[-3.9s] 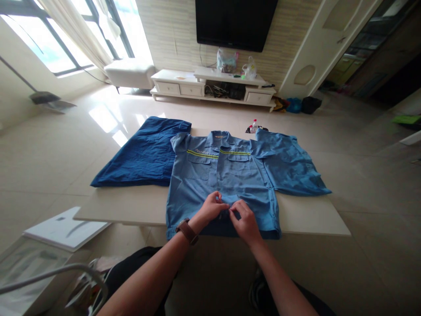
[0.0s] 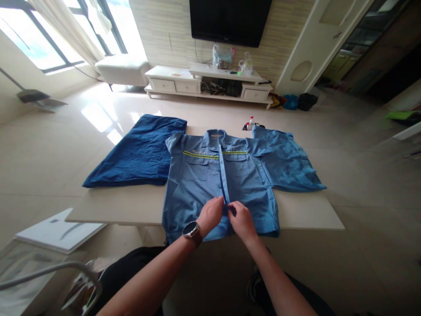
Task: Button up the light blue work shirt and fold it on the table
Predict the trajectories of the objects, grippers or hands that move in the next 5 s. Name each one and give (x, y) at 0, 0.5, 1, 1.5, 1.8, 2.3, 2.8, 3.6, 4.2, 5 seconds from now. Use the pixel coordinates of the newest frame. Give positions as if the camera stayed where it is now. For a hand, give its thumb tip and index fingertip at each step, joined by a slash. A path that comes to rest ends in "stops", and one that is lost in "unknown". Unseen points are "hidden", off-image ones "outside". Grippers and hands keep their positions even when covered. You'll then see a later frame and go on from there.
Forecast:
left hand: (219, 207)/(223, 208) (222, 208)/(225, 206) (222, 206)/(224, 202) (221, 200)/(222, 198) (223, 202)/(225, 203) (224, 202)/(226, 204) (225, 202)/(226, 205) (225, 204)/(224, 209) (229, 205)/(224, 201) (223, 206)/(227, 207)
right hand: (231, 211)/(226, 209) (231, 205)/(229, 208) (231, 203)/(231, 204) (233, 202)/(231, 202) (231, 202)/(229, 201) (230, 202)/(225, 203) (232, 203)/(226, 204) (227, 204)/(226, 205) (229, 204)/(227, 204) (232, 204)/(229, 205)

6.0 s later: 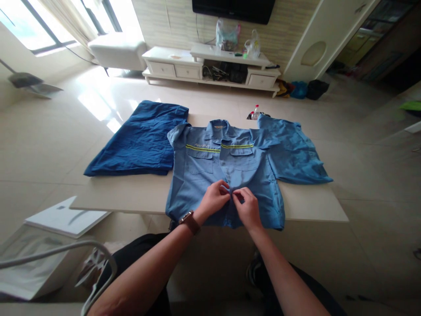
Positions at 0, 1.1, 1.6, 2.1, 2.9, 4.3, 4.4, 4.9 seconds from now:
light blue work shirt with yellow stripes: (225, 169) (225, 170) (224, 170) (224, 171) (223, 171) (222, 178) stops
left hand: (228, 196)/(230, 191) (232, 192)/(228, 186) (233, 194)/(227, 188) (233, 192)/(227, 188) (233, 192)/(224, 195) (217, 200)/(221, 198) (219, 200)/(222, 198) (224, 201)/(226, 199)
right hand: (234, 194)/(232, 197) (237, 195)/(233, 198) (236, 201)/(229, 205) (231, 194)/(234, 198) (230, 195)/(233, 200) (226, 208)/(222, 204) (226, 209)/(222, 203) (232, 206)/(231, 208)

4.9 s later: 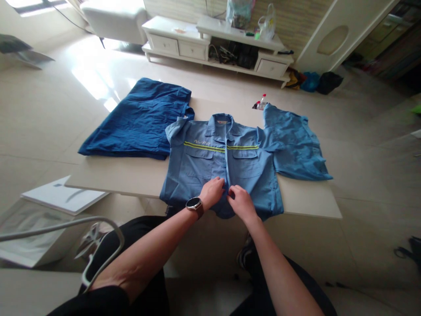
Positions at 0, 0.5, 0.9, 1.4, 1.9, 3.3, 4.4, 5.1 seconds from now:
light blue work shirt with yellow stripes: (224, 169) (224, 170) (224, 170) (224, 171) (224, 170) (224, 171) (226, 177) (227, 178)
right hand: (229, 195)/(228, 197) (231, 194)/(228, 188) (232, 186)/(229, 187) (234, 185)/(233, 188) (233, 184)/(232, 185) (232, 184)/(234, 188) (233, 192)/(233, 183) (233, 192)/(230, 187)

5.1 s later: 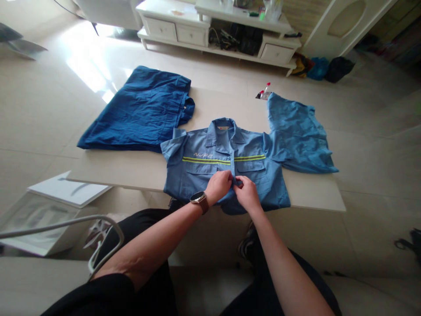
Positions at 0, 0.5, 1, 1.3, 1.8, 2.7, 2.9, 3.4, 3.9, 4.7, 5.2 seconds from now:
light blue work shirt with yellow stripes: (230, 171) (229, 170) (229, 170) (229, 170) (229, 170) (229, 171) (229, 171) (229, 175) (231, 177) stops
left hand: (228, 181)/(232, 181) (228, 180)/(232, 180) (229, 179)/(233, 179) (233, 179)/(234, 181) (230, 178)/(232, 179) (232, 178)/(230, 176) (233, 182)/(232, 176) (229, 196)/(233, 191) (225, 178)/(228, 173) (230, 179)/(234, 178) (234, 179)/(235, 181)
right hand: (236, 185)/(232, 180) (233, 181)/(231, 180) (237, 180)/(233, 180) (235, 181)/(234, 182) (234, 179)/(234, 182) (235, 177)/(236, 179) (236, 176)/(237, 179) (233, 174)/(240, 173) (236, 181)/(235, 178) stops

